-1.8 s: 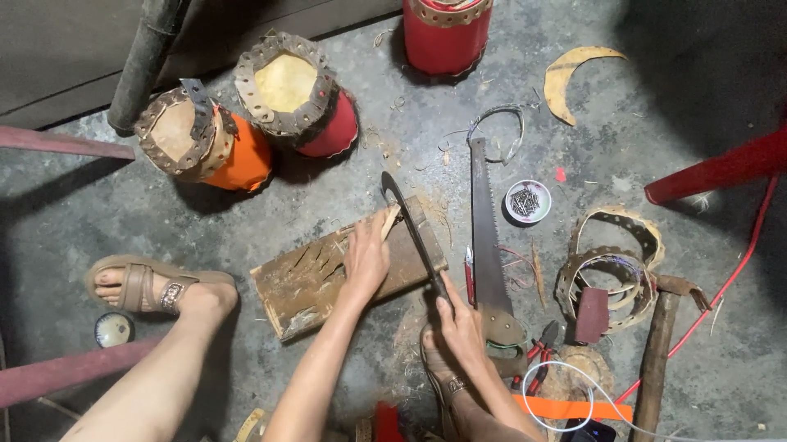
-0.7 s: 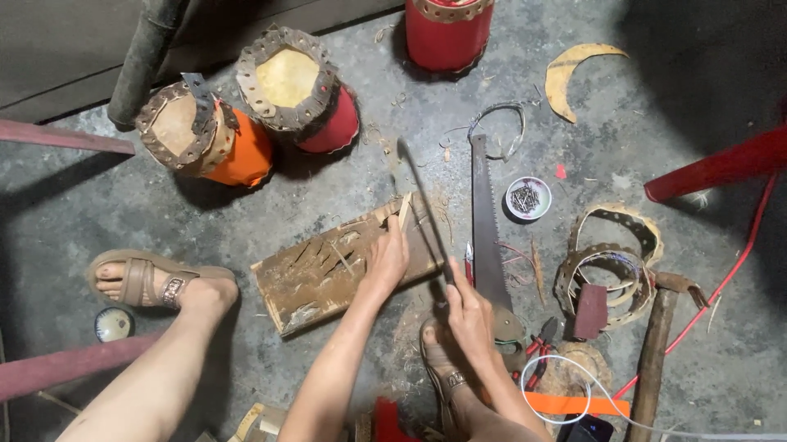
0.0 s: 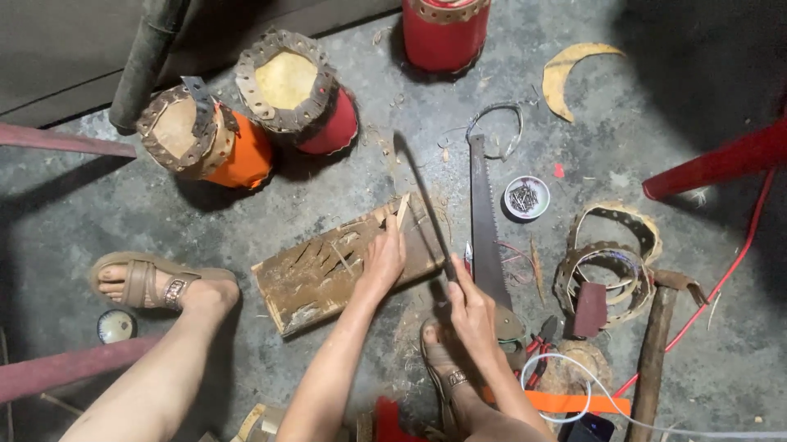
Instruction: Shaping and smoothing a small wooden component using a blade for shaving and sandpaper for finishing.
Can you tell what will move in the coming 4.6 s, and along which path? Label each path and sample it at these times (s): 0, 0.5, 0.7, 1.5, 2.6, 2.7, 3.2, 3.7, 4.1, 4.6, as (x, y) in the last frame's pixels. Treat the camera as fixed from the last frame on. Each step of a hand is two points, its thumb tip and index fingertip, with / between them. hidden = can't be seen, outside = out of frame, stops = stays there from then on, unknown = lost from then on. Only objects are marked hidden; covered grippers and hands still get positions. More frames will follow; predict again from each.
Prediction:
left hand: (404, 233)/(402, 232) (398, 232)/(384, 202) (397, 231)/(384, 200) (404, 231)/(401, 230) stops

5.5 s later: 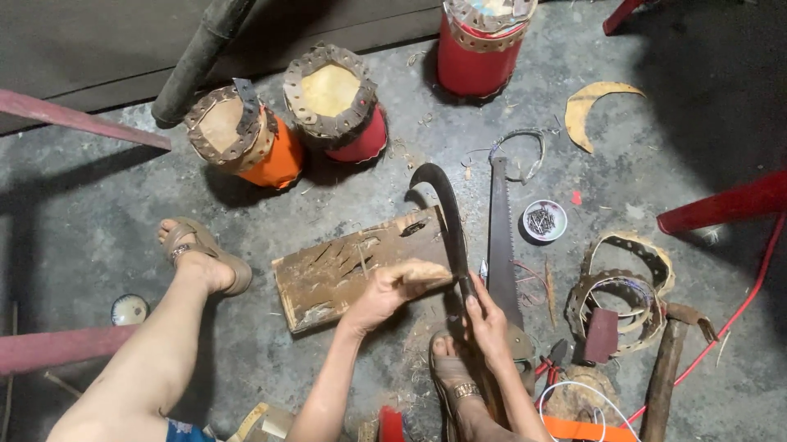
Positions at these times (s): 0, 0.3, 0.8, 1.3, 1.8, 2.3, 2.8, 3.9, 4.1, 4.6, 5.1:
curved billhook blade: (457, 252) (462, 255) (461, 256) (454, 258) (460, 245) (446, 257) (447, 251) (442, 255) (453, 238) (438, 248) (448, 248)
small flat wooden piece: (416, 273) (423, 271) (403, 231) (385, 236) stops
left hand: (428, 286)/(441, 274) (430, 288)/(450, 270) (406, 251)/(405, 221) (388, 233)/(395, 230) (395, 233)/(398, 227) stops
right hand: (468, 300)/(473, 273) (471, 304)/(476, 278) (471, 308)/(476, 280) (465, 305)/(470, 279) (468, 298)/(474, 269) (455, 298)/(452, 272) (456, 295)/(455, 268) (453, 296)/(451, 271) (458, 293)/(461, 263) (452, 291)/(452, 265) (458, 293)/(456, 266)

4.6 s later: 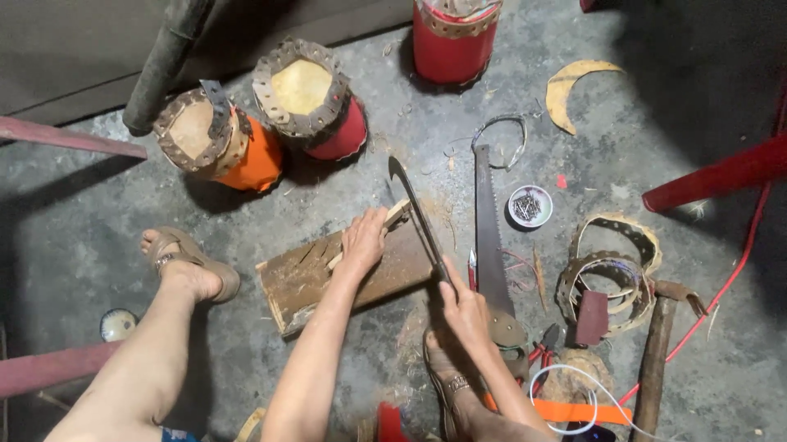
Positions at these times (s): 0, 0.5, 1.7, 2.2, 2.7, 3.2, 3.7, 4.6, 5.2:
curved billhook blade: (427, 242) (434, 240) (424, 250) (428, 247) (461, 255) (507, 296) (508, 334) stops
small flat wooden piece: (370, 232) (371, 232) (368, 231) (367, 233) (367, 233) (372, 233) (369, 234) (364, 253) (348, 274)
folded maroon sandpaper: (592, 317) (592, 317) (592, 317) (592, 317) (592, 317) (592, 317) (597, 309) (553, 280) (411, 245)
left hand: (385, 229)/(383, 224) (386, 229)/(383, 223) (383, 229)/(380, 222) (382, 230)/(379, 224) (381, 233)/(376, 226) (383, 232)/(382, 214) (381, 234)/(379, 215) (394, 275)/(389, 254) (387, 286)/(390, 267)
right hand: (441, 286)/(440, 259) (448, 288)/(445, 260) (445, 289)/(442, 262) (445, 294)/(443, 264) (459, 303)/(468, 278) (499, 347)/(512, 326) (587, 308)/(622, 297) (521, 262)/(550, 217) (388, 168)/(384, 165)

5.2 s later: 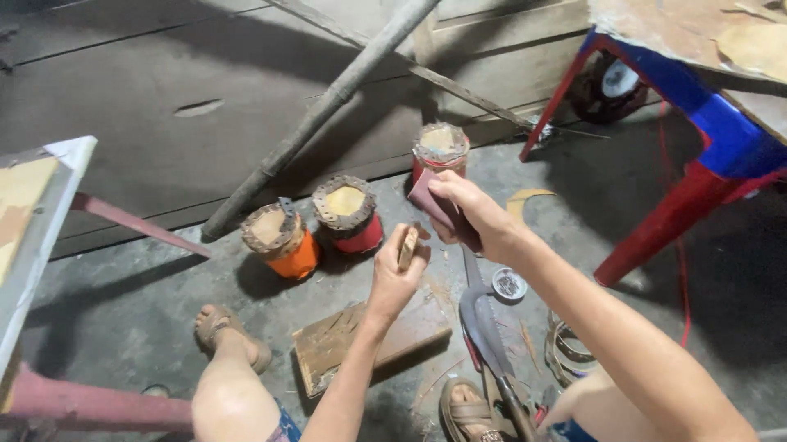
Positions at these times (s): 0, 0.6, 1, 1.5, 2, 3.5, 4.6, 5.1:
small flat wooden piece: (407, 248) (399, 267) (405, 282) (414, 306) (406, 297) (377, 310) (382, 313) (367, 315)
folded maroon sandpaper: (443, 209) (415, 242) (438, 256) (418, 264) (433, 248) (392, 282) (390, 271) (381, 286)
left hand: (425, 254)/(428, 240) (410, 265)/(416, 264) (413, 272)/(423, 265) (420, 295)/(421, 297) (415, 287)/(421, 288) (392, 306)/(395, 297) (383, 318)/(388, 322) (375, 310)/(382, 306)
right hand: (436, 180)/(429, 187) (410, 231)/(414, 241) (434, 241)/(436, 246) (414, 249)/(422, 258) (430, 236)/(438, 246) (387, 281)/(393, 272) (386, 265)/(390, 264) (380, 280)/(382, 275)

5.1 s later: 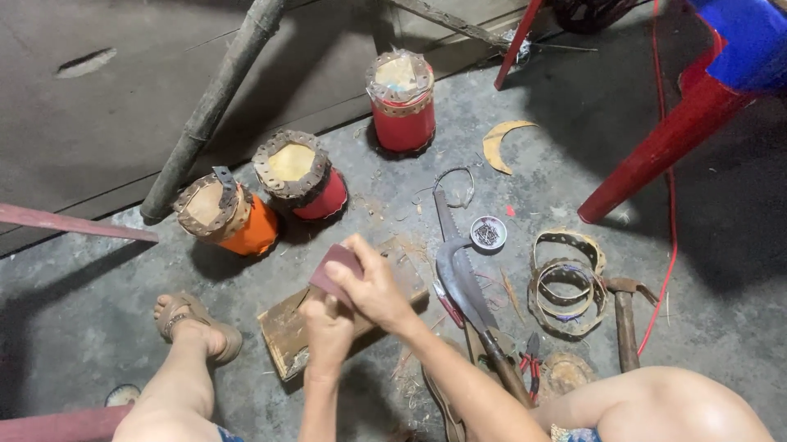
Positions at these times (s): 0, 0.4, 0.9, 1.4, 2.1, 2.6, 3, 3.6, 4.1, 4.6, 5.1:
small flat wooden piece: (331, 303) (340, 299) (349, 298) (347, 299) (351, 290) (380, 300) (347, 286) (352, 294) (359, 299) (375, 303) (372, 301)
folded maroon sandpaper: (336, 275) (343, 267) (356, 273) (353, 276) (391, 255) (380, 261) (376, 267) (373, 274) (362, 277) (371, 270) (372, 265)
left hand: (339, 297)/(348, 290) (345, 297)/(354, 308) (369, 289)/(372, 287) (366, 291)/(365, 286) (369, 278)/(371, 279) (391, 296)/(384, 298) (371, 282)/(368, 280) (388, 298)/(379, 309) (377, 313)/(386, 314) (381, 299)/(378, 303) (379, 294)/(377, 291)
right hand: (333, 270)/(336, 263) (327, 259)/(331, 256) (340, 266)/(346, 260) (340, 264)/(349, 256) (386, 226)/(385, 232) (367, 241)/(373, 244) (366, 246)/(374, 246) (358, 253)/(367, 257) (348, 257)/(356, 262) (359, 247)/(366, 254) (364, 238)/(367, 247)

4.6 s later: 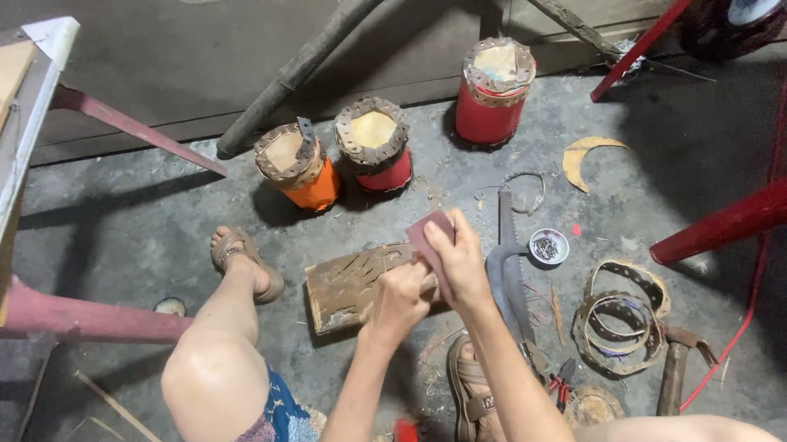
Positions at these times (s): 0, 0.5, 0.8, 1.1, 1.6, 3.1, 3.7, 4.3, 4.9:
small flat wooden piece: (425, 282) (423, 280) (409, 281) (388, 268) (394, 285) (399, 275) (380, 269) (400, 285) (408, 288)
folded maroon sandpaper: (432, 249) (432, 244) (416, 247) (405, 256) (401, 251) (421, 250) (402, 266) (408, 250) (411, 253)
left hand: (431, 279)/(428, 283) (430, 274)/(431, 271) (415, 284)/(412, 279) (403, 270)/(403, 256) (405, 278)/(402, 283) (407, 265)/(415, 262) (399, 271)/(400, 253) (406, 287)/(411, 293) (413, 280)/(412, 286)
right hand: (425, 223)/(429, 232) (431, 215)/(431, 226) (417, 229)/(417, 230) (401, 238)/(396, 230) (403, 231)/(400, 227) (422, 224)/(418, 221) (399, 237)/(399, 235) (406, 232)/(406, 230) (407, 233)/(411, 234)

